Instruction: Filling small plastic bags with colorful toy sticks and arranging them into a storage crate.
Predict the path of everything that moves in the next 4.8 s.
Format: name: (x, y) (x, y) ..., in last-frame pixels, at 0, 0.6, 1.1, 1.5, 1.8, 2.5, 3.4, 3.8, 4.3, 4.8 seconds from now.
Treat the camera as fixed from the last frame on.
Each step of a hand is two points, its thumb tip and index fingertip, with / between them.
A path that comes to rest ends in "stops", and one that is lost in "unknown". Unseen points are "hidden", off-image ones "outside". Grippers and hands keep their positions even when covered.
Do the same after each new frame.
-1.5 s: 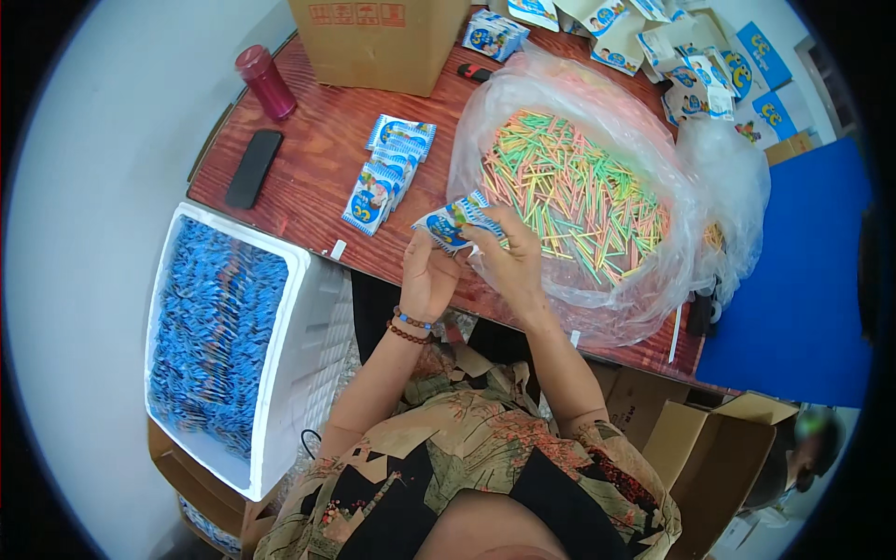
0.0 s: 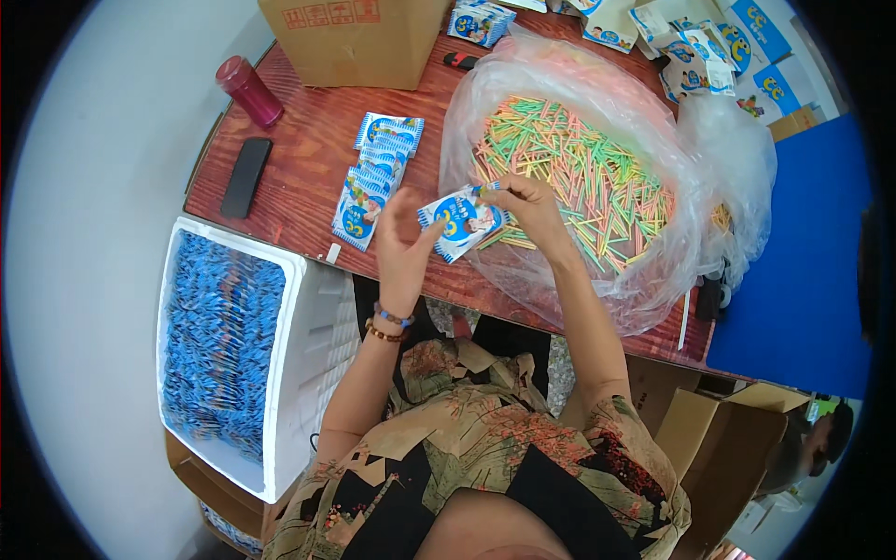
blue and white small plastic bag: (463, 213) (464, 238) (479, 246) (473, 247) (473, 246) (467, 246) (473, 247) (471, 249) (481, 247) (473, 237)
bunch of colorful toy sticks: hidden hidden hidden hidden hidden hidden (593, 219) (592, 214) (593, 210) (540, 222)
left hand: (429, 218)/(411, 197) (438, 226)/(448, 220) (456, 230)/(469, 226) (452, 235)/(465, 235) (445, 237)/(459, 238) (439, 239)/(453, 240) (445, 241)/(458, 241) (445, 241)/(457, 242) (455, 233)/(470, 232) (447, 233)/(468, 230)
right hand: (489, 195)/(486, 199) (492, 230)/(501, 242) (493, 273)/(486, 248) (561, 241)/(555, 231) (615, 218)/(624, 208) (599, 226)/(606, 221) (584, 218)/(586, 212) (581, 218)/(582, 212) (608, 197)/(601, 186) (549, 209)/(548, 205)

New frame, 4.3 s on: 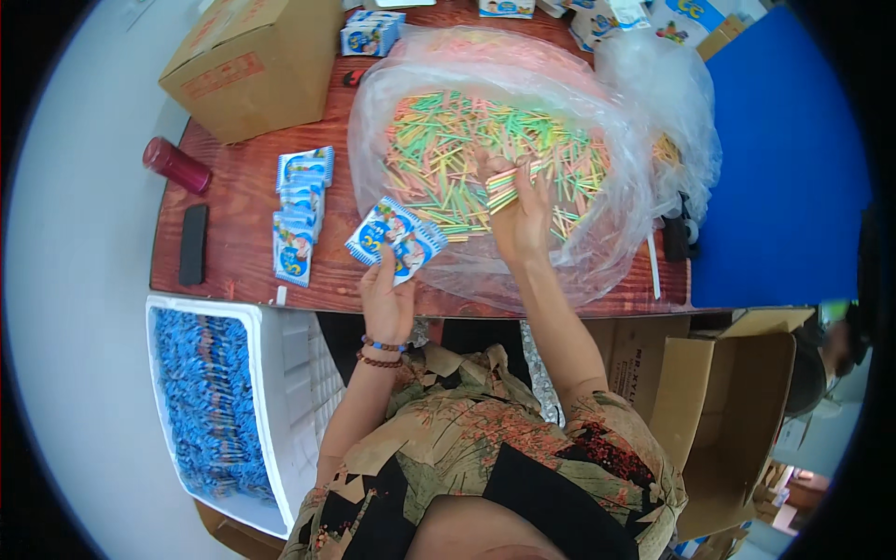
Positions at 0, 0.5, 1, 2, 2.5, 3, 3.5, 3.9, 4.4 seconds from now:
blue and white small plastic bag: (412, 253) (397, 247) (398, 249) (437, 163) (311, 244) hidden hidden hidden hidden
stack of filled blue and white bags: (297, 234) (297, 234) (297, 234) (297, 234) (297, 234) (317, 203) (295, 249) (294, 255) (308, 232)
bunch of colorful toy sticks: (510, 186) (446, 215) hidden hidden hidden hidden hidden hidden hidden
left hand: (383, 247)/(398, 242) (372, 250)/(391, 241) (367, 247)/(384, 232) (404, 177)/(389, 158) (316, 251)/(276, 237) (336, 235)/(275, 218) (322, 255)/(261, 247) (327, 259)/(266, 250) (314, 244)/(271, 230)
right hand: (522, 168)/(512, 159) (451, 200)/(449, 196) (418, 224)/(396, 199) (440, 148)/(429, 144) (322, 226)/(322, 227) (319, 155)/(331, 143) (291, 225)/(291, 217) (288, 237)/(288, 229) (305, 257)/(300, 223)

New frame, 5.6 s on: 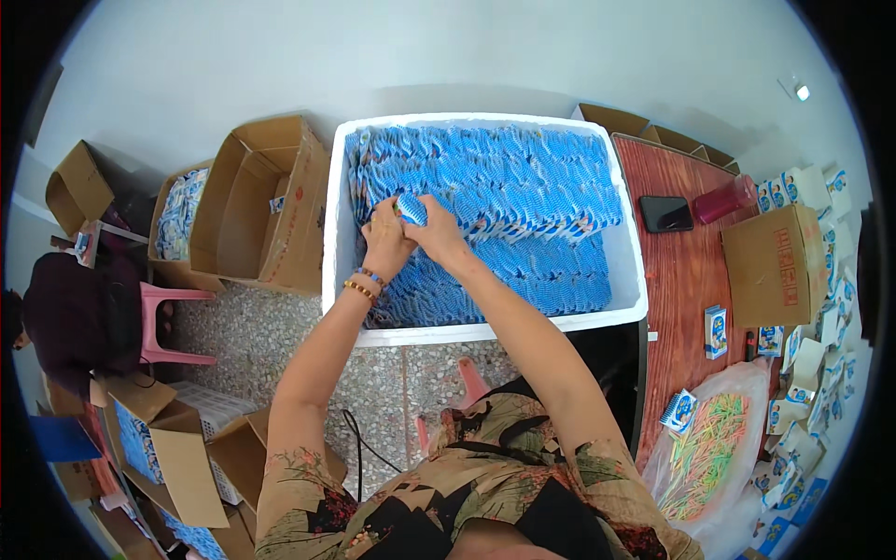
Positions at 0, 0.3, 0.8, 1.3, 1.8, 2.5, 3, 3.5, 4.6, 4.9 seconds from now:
blue and white small plastic bag: hidden hidden hidden hidden hidden hidden (694, 413) (694, 413) (712, 429) (714, 429)
left hand: (412, 232)/(394, 197) (412, 225)/(399, 193) (405, 243)/(390, 219) (408, 241)/(386, 223) (408, 239)/(384, 211) (410, 229)/(384, 210) (369, 222)/(342, 193) (610, 290)/(615, 276) (693, 382)/(692, 378) (700, 404)/(698, 404)
right hand: (402, 225)/(413, 202) (412, 222)/(425, 199) (414, 222)/(431, 197) (431, 237)/(434, 212) (443, 250)/(437, 236) (571, 320)/(566, 311) (635, 366)/(637, 359) (674, 405)/(687, 393) (706, 416)/(701, 415) (701, 423)/(701, 418)

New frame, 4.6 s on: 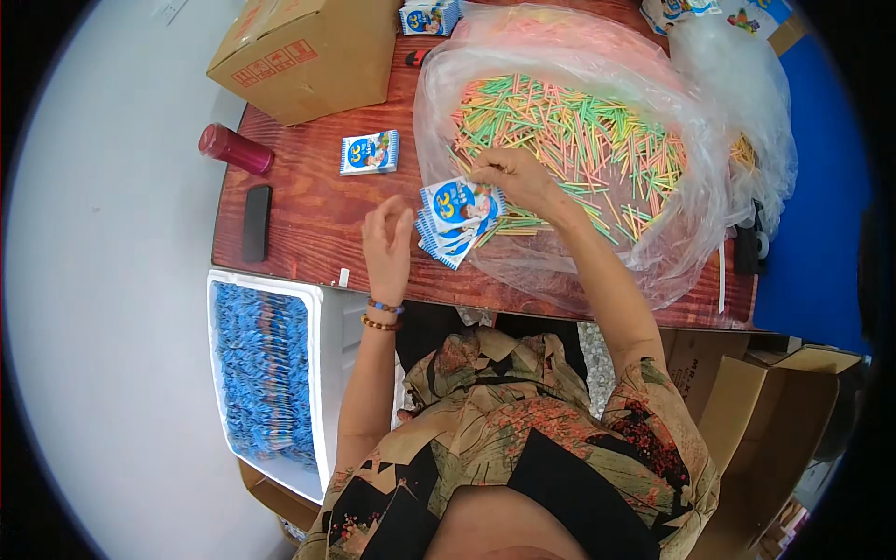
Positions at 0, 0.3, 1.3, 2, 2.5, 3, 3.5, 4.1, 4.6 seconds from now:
blue and white small plastic bag: (461, 203) (444, 218) (428, 243) (426, 246) (435, 246) (426, 248) (407, 255) (417, 254) (428, 255)
left hand: (408, 211)/(408, 208) (432, 211)/(436, 206) (408, 227)/(426, 221) (405, 232)/(427, 230) (414, 231)/(435, 229) (405, 237)/(424, 236) (392, 247)/(411, 247) (398, 247)/(417, 246) (405, 247)/(425, 244)
right hand: (474, 174)/(475, 180) (467, 201)/(463, 197) (455, 259)/(446, 230) (455, 260)/(440, 247) (455, 265)/(446, 250) (518, 188)/(514, 181) (502, 127)/(490, 115) (499, 108)/(495, 97) (522, 150)/(521, 144)

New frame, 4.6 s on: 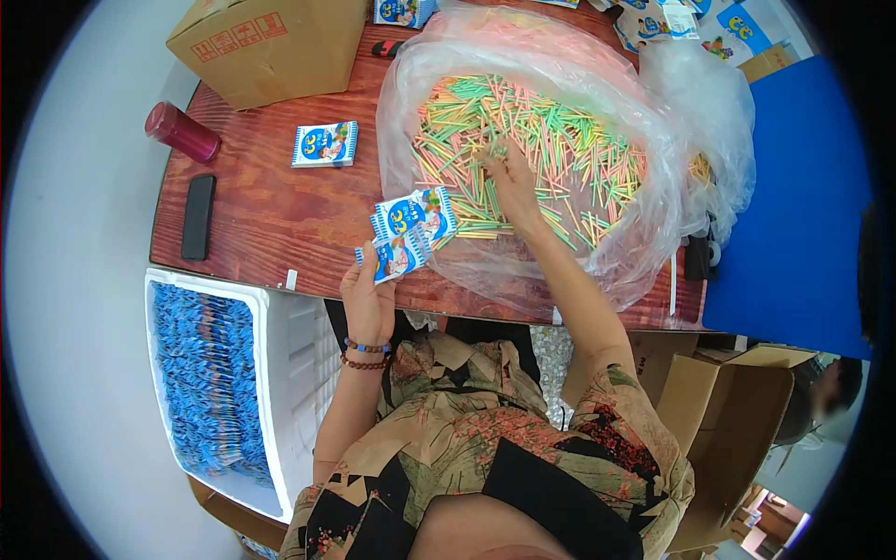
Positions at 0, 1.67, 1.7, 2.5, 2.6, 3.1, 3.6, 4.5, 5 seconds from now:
blue and white small plastic bag: (392, 258) (408, 254) (409, 253) (428, 208) (426, 210) (420, 215) (424, 216) (422, 220) (414, 189)
bunch of colorful toy sticks: (494, 147) (501, 158) (510, 158) (508, 170) (510, 171) (527, 166) (510, 181) (489, 210) hidden
left hand: (364, 248)/(384, 246) (380, 243)/(397, 238) (382, 241)/(399, 236) (402, 196)/(416, 206) (400, 197)/(414, 207) (395, 202)/(411, 207) (401, 202)/(419, 203) (397, 208)/(413, 204) (380, 193)/(408, 177)
right hand: (491, 154)/(489, 147) (496, 161)/(493, 157) (504, 155)/(502, 151) (496, 167)/(492, 159) (501, 165)/(496, 157) (532, 154)/(527, 145) (522, 169)/(520, 153) (490, 203)/(487, 191) (454, 194)/(457, 156)

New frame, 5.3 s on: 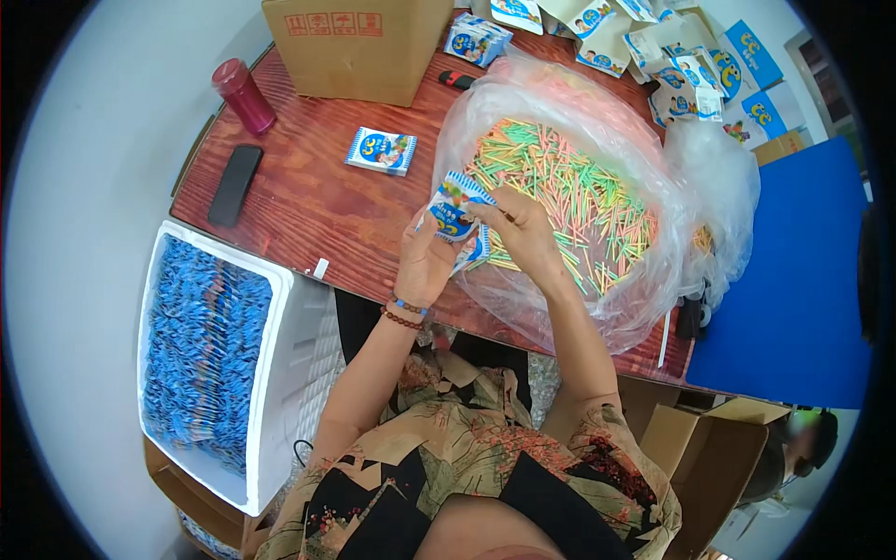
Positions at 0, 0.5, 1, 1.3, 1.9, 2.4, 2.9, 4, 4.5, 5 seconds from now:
blue and white small plastic bag: (458, 207) (421, 205) (385, 181) stops
blue and white small plastic bag: hidden (454, 240) (454, 240) (454, 240) (445, 220) (446, 235) (448, 257) (458, 272) (443, 266) (439, 265)
left hand: (428, 213)/(448, 198) (413, 210)/(416, 201) (357, 198)/(340, 189) (419, 234)/(405, 217) (428, 221)/(421, 214) (432, 229)/(435, 227) (424, 241)/(434, 241) (434, 252)/(452, 256) (411, 251)/(430, 256) (411, 251)/(428, 256)
right hand: (477, 212)/(473, 211) (443, 206)/(440, 207) (403, 161)/(403, 164) (446, 180)/(449, 174) (477, 211)/(480, 206) (471, 236)/(465, 230) (483, 249)/(475, 247) (472, 298)/(462, 275) (550, 182)/(549, 170) (544, 169)/(539, 154)

